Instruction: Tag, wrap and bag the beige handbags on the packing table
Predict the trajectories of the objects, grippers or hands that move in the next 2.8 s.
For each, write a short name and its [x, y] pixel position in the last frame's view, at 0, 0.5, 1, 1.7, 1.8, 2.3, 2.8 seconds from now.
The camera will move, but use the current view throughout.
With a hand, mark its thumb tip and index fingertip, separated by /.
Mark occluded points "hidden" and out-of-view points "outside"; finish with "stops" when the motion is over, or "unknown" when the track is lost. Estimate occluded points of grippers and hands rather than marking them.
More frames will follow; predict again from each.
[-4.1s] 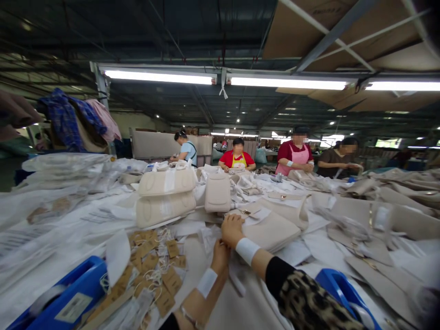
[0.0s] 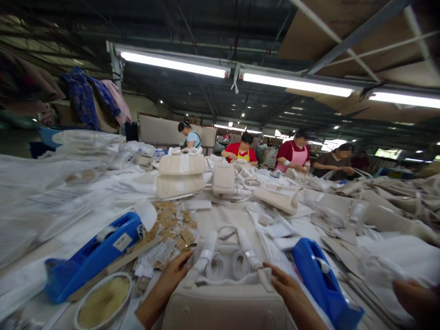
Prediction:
beige handbag with wrapped, coiled straps: [225, 298] [229, 315] [229, 316] [212, 306] [209, 301] [204, 302] [208, 302]
left hand: [196, 262]/[197, 252] [204, 248]/[208, 245] [208, 239]/[204, 244] [189, 255]/[196, 252] [184, 275]/[192, 270] [189, 276]/[196, 268] [194, 270]/[192, 271]
right hand: [269, 275]/[261, 266] [255, 252]/[251, 242] [246, 251]/[248, 253] [217, 294]/[209, 285] [216, 295]/[208, 285] [208, 313]/[206, 291] [211, 318]/[208, 296]

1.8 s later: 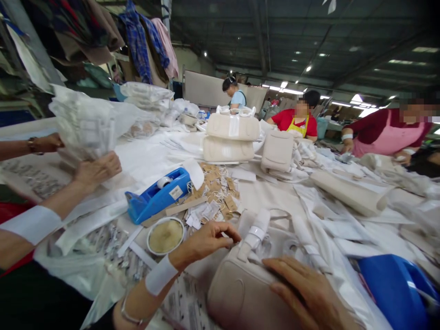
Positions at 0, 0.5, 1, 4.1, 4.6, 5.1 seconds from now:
beige handbag with wrapped, coiled straps: [265, 284] [260, 284] [262, 283] [281, 294] [275, 290] [287, 302]
left hand: [233, 244]/[241, 242] [241, 248]/[247, 242] [246, 244]/[241, 243] unknown
right hand: [275, 284]/[264, 268] [267, 300]/[263, 275] [265, 302]/[261, 276] [270, 312]/[277, 286] outside/[342, 297] outside/[335, 278]

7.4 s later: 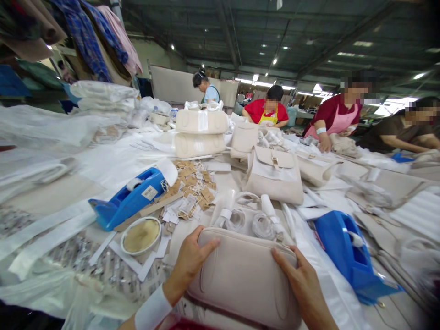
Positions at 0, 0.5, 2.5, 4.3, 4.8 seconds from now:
beige handbag with wrapped, coiled straps: [243, 271] [235, 285] [240, 255] hidden hidden
left hand: [218, 239]/[211, 237] [204, 255]/[206, 239] [257, 210]/[256, 211] unknown
right hand: [277, 249]/[279, 247] [267, 265]/[271, 263] [240, 235]/[232, 234] [224, 192]/[220, 194] [201, 177]/[204, 175]

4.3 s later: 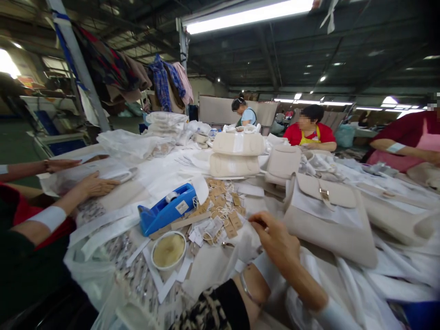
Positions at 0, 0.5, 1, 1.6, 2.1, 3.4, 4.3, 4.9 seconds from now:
beige handbag with wrapped, coiled straps: hidden hidden [291, 297] [281, 329] stops
brown hang tag with string: hidden [232, 200] [259, 177] [357, 246] [417, 322] outside hidden hidden
right hand: [255, 225]/[250, 226] [230, 200]/[234, 198] [263, 179]/[260, 179] [368, 253]/[359, 252] [425, 328]/[402, 314] [389, 297]/[355, 272] [335, 228]/[332, 234] [283, 244]/[286, 251]

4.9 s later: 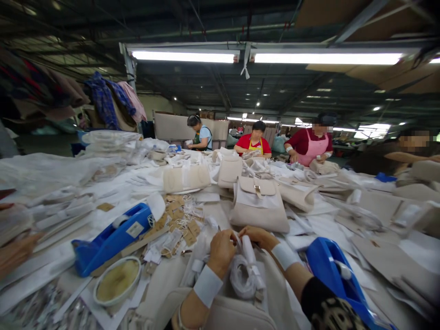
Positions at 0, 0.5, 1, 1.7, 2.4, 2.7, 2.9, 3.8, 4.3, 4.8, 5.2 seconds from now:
left hand: [230, 244]/[237, 243] [232, 242]/[231, 235] [230, 239]/[232, 233] [227, 228]/[225, 224] [232, 227]/[233, 218] [237, 230]/[236, 234] [232, 226]/[237, 232] [229, 240]/[239, 237] [227, 242]/[234, 243] stops
right hand: [234, 236]/[237, 241] [233, 239]/[237, 245] [239, 224]/[242, 228] [239, 230]/[241, 233] [236, 235]/[236, 237] [238, 242]/[238, 236] [238, 238]/[236, 243] [251, 220]/[251, 224] [271, 262]/[273, 273] unknown

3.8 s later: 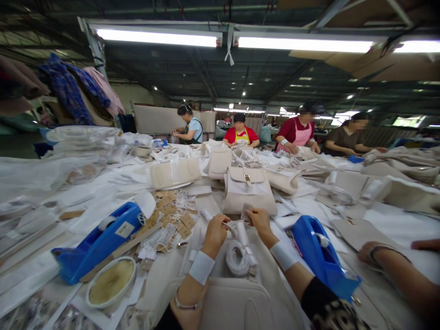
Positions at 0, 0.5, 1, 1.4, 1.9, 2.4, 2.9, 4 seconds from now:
long white wrapping strip: [289, 261] [289, 261] [289, 261] [289, 261] [289, 261] [289, 261] [289, 261] [274, 302]
left hand: [224, 229]/[232, 225] [222, 231]/[228, 231] [223, 231]/[229, 230] [224, 230]/[229, 231] [223, 230]/[230, 230] [224, 230]/[230, 231] [224, 230]/[230, 231] [250, 238]/[259, 231]
right hand: [243, 208]/[243, 212] [263, 244]/[265, 253] unknown

